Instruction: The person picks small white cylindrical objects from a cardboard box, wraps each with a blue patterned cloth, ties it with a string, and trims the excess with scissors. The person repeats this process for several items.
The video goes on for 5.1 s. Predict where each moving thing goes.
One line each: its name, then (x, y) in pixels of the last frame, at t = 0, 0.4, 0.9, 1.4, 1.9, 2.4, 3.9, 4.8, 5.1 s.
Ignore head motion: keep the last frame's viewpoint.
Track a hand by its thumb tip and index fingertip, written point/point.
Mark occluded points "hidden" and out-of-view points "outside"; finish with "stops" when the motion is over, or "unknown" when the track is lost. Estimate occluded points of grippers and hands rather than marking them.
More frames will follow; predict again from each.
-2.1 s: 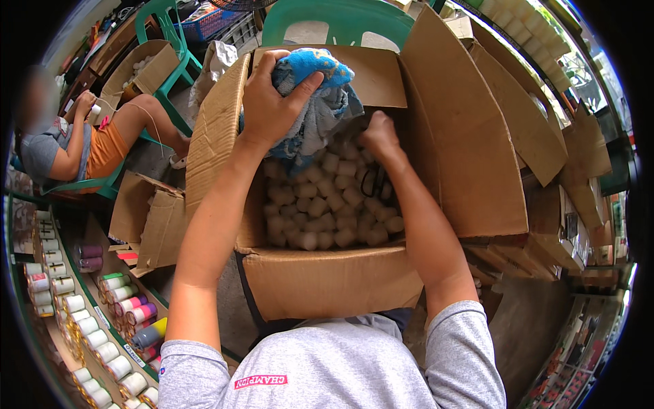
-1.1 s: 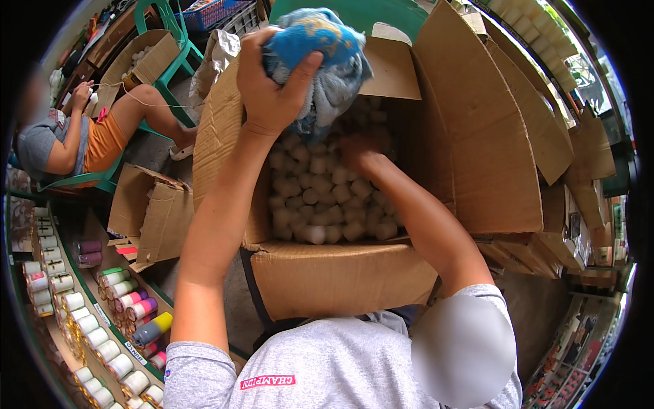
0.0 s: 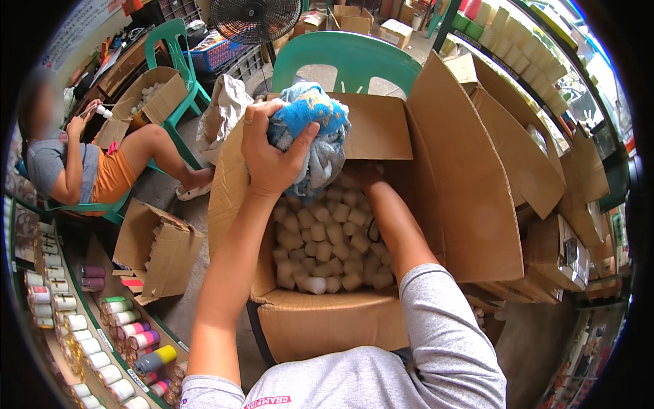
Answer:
blue patterned cloth: (312, 135) (312, 138) (313, 137) (302, 129) (357, 7) (368, 81) stops
left hand: (315, 123)/(285, 107) (314, 127)/(287, 108) (317, 128)/(289, 109) (304, 114)/(279, 99) outside (358, 138)/(359, 130) (333, 180)/(331, 166) (331, 223)/(323, 210) (320, 239)/(304, 240)
right hand: (336, 168)/(341, 153) (332, 171)/(337, 153) (332, 174)/(336, 154) (328, 183)/(329, 160) (349, 208)/(347, 202) (346, 221)/(331, 216) (370, 183)/(366, 178) (369, 184)/(366, 177) (360, 181)/(360, 175)

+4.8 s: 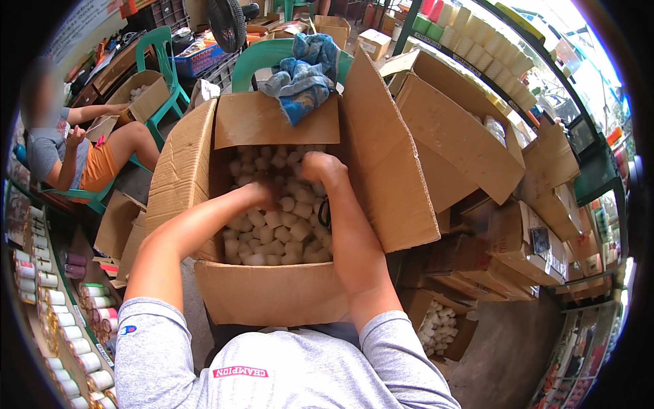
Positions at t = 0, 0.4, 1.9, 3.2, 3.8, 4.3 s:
left hand: (278, 210)/(273, 198) (266, 223)/(253, 224) (276, 175)/(278, 163) (293, 175)/(289, 155) (292, 180)/(285, 160) (282, 182)/(273, 164)
right hand: (309, 171)/(308, 166) (297, 167)/(300, 163) (289, 170)/(299, 169) (300, 155)/(309, 158) stops

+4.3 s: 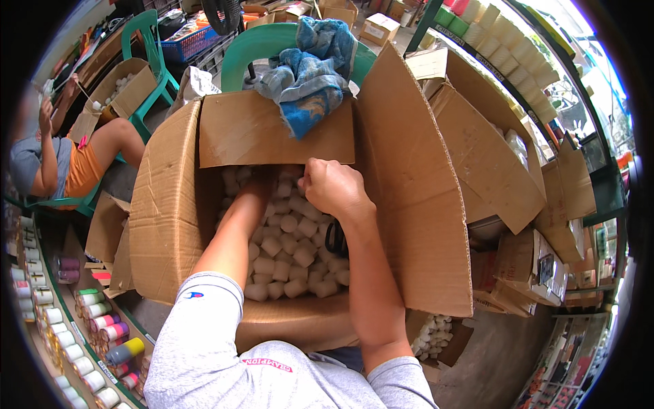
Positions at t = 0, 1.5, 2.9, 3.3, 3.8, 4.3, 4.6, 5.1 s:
left hand: (281, 189)/(272, 166) (310, 219)/(308, 207) (290, 192)/(285, 165) (285, 194)/(280, 165) (292, 214)/(266, 200) (270, 178)/(252, 153) (270, 180)/(253, 156) (269, 186)/(255, 163)

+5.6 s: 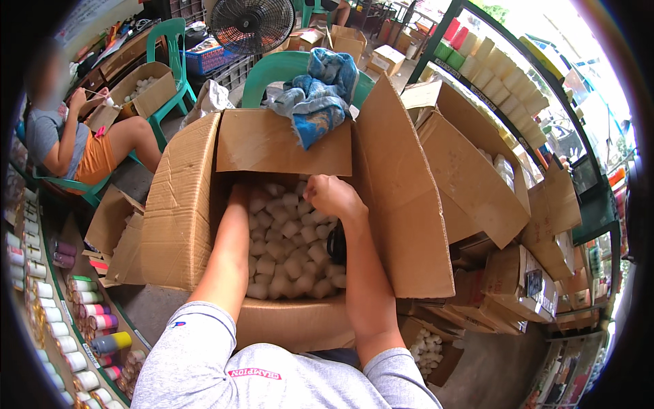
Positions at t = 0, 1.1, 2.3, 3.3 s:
blue patterned cloth: (320, 97) (324, 95) (314, 134) (277, 107)
left hand: (273, 206)/(266, 188) (308, 154)/(304, 145) (313, 180)/(325, 163) (297, 58)/(285, 39)
right hand: (309, 195)/(311, 194) (315, 202)/(316, 199) (322, 154)/(318, 147) (315, 221)/(304, 214)

